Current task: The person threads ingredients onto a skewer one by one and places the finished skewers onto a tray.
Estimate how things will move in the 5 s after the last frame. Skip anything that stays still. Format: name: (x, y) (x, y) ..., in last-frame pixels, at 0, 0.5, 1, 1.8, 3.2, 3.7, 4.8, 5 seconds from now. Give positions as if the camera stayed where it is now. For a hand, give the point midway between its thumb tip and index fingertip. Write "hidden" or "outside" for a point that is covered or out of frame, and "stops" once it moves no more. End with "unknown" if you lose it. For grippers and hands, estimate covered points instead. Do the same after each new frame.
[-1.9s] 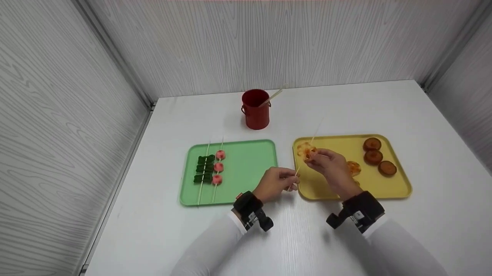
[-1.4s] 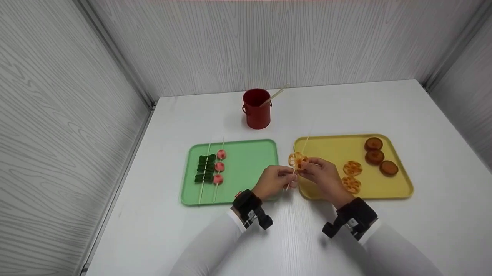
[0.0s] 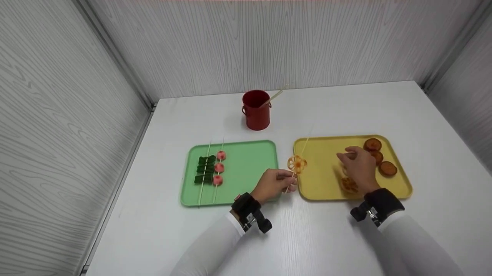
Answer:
orange lotus root slice: (297, 164) (297, 165) (296, 166) (294, 166) (297, 169) (299, 172) (302, 177) (303, 178)
orange lotus root slice: (346, 169) (346, 169) (348, 167) (344, 165) (340, 140) (341, 133) (349, 128) (349, 128)
thin bamboo skewer: (300, 157) (300, 159) (299, 159) (298, 160) (302, 160) (305, 162) (315, 162) (316, 163)
left hand: (292, 175) (292, 176) (292, 177) (290, 177) (292, 179) (293, 182) (294, 186) (294, 187)
right hand: (337, 148) (347, 155) (343, 166) (340, 166) (339, 134) (341, 126) (349, 125) (349, 125)

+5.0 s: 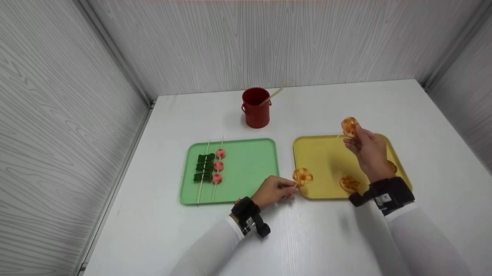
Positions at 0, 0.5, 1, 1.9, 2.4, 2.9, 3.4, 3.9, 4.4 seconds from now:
orange lotus root slice: (350, 126) (351, 128) (350, 131) (354, 130) (360, 130) (357, 131) (355, 132) (353, 133) (346, 137)
right hand: (349, 124) (352, 123) (350, 125) (355, 126) (360, 127) (358, 128) (357, 130) (354, 130) (347, 134)

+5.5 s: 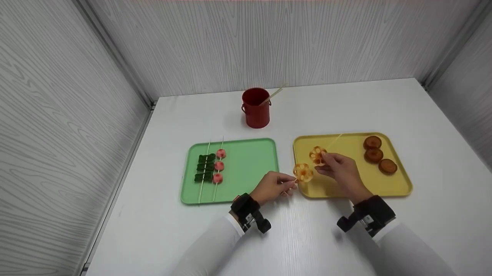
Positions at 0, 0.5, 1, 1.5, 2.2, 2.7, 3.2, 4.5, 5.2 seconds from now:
orange lotus root slice: (318, 155) (315, 159) (314, 161) (312, 160) (311, 160) (311, 161) (311, 163) stops
orange lotus root slice: (349, 183) (349, 183) (349, 183) (349, 183) (349, 183) (346, 183) (346, 179) (357, 143) (358, 135)
right hand: (317, 152) (315, 155) (315, 156) (330, 151) (340, 170) (341, 179) (343, 174) (359, 136) (361, 132)

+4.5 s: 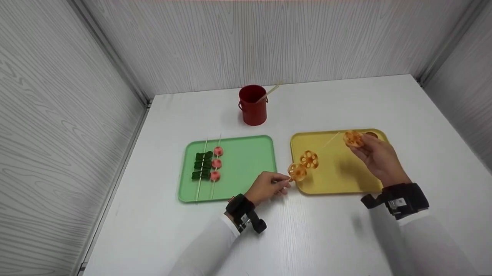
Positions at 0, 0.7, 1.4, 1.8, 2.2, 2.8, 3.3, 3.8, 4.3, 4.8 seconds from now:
orange lotus root slice: (354, 139) (355, 131) (354, 131) (356, 131) (356, 132) (350, 134) (346, 135) (338, 141) (328, 149) (324, 152)
right hand: (356, 132) (358, 128) (358, 128) (358, 128) (359, 128) (353, 130) (348, 131) (340, 139) (331, 147) (327, 150)

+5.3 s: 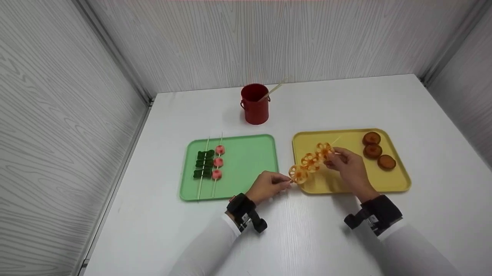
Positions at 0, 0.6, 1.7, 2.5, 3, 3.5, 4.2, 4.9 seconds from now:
orange lotus root slice: (298, 174) (291, 171) (254, 163) (235, 170) (235, 172) stops
orange lotus root slice: (311, 162) (302, 158) (257, 150) (235, 157) (235, 160) (236, 161) (236, 161) hidden
orange lotus root slice: (324, 152) (315, 146) (260, 137) (235, 144) (236, 147) (236, 148) (237, 148) hidden
thin bamboo skewer: (312, 161) (303, 158) (257, 154) (235, 163) (235, 166) stops
left hand: (288, 179) (282, 179) (252, 171) (234, 177) (233, 180) (232, 185) (233, 178) (250, 143)
right hand: (325, 148) (319, 168) (318, 188) stops

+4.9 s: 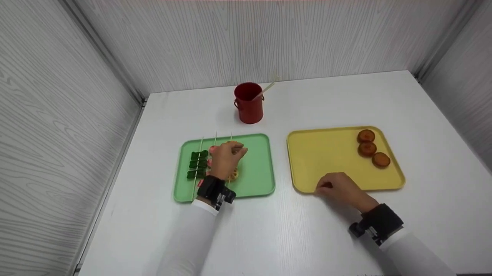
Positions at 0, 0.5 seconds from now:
left hand: (244, 143) (255, 118)

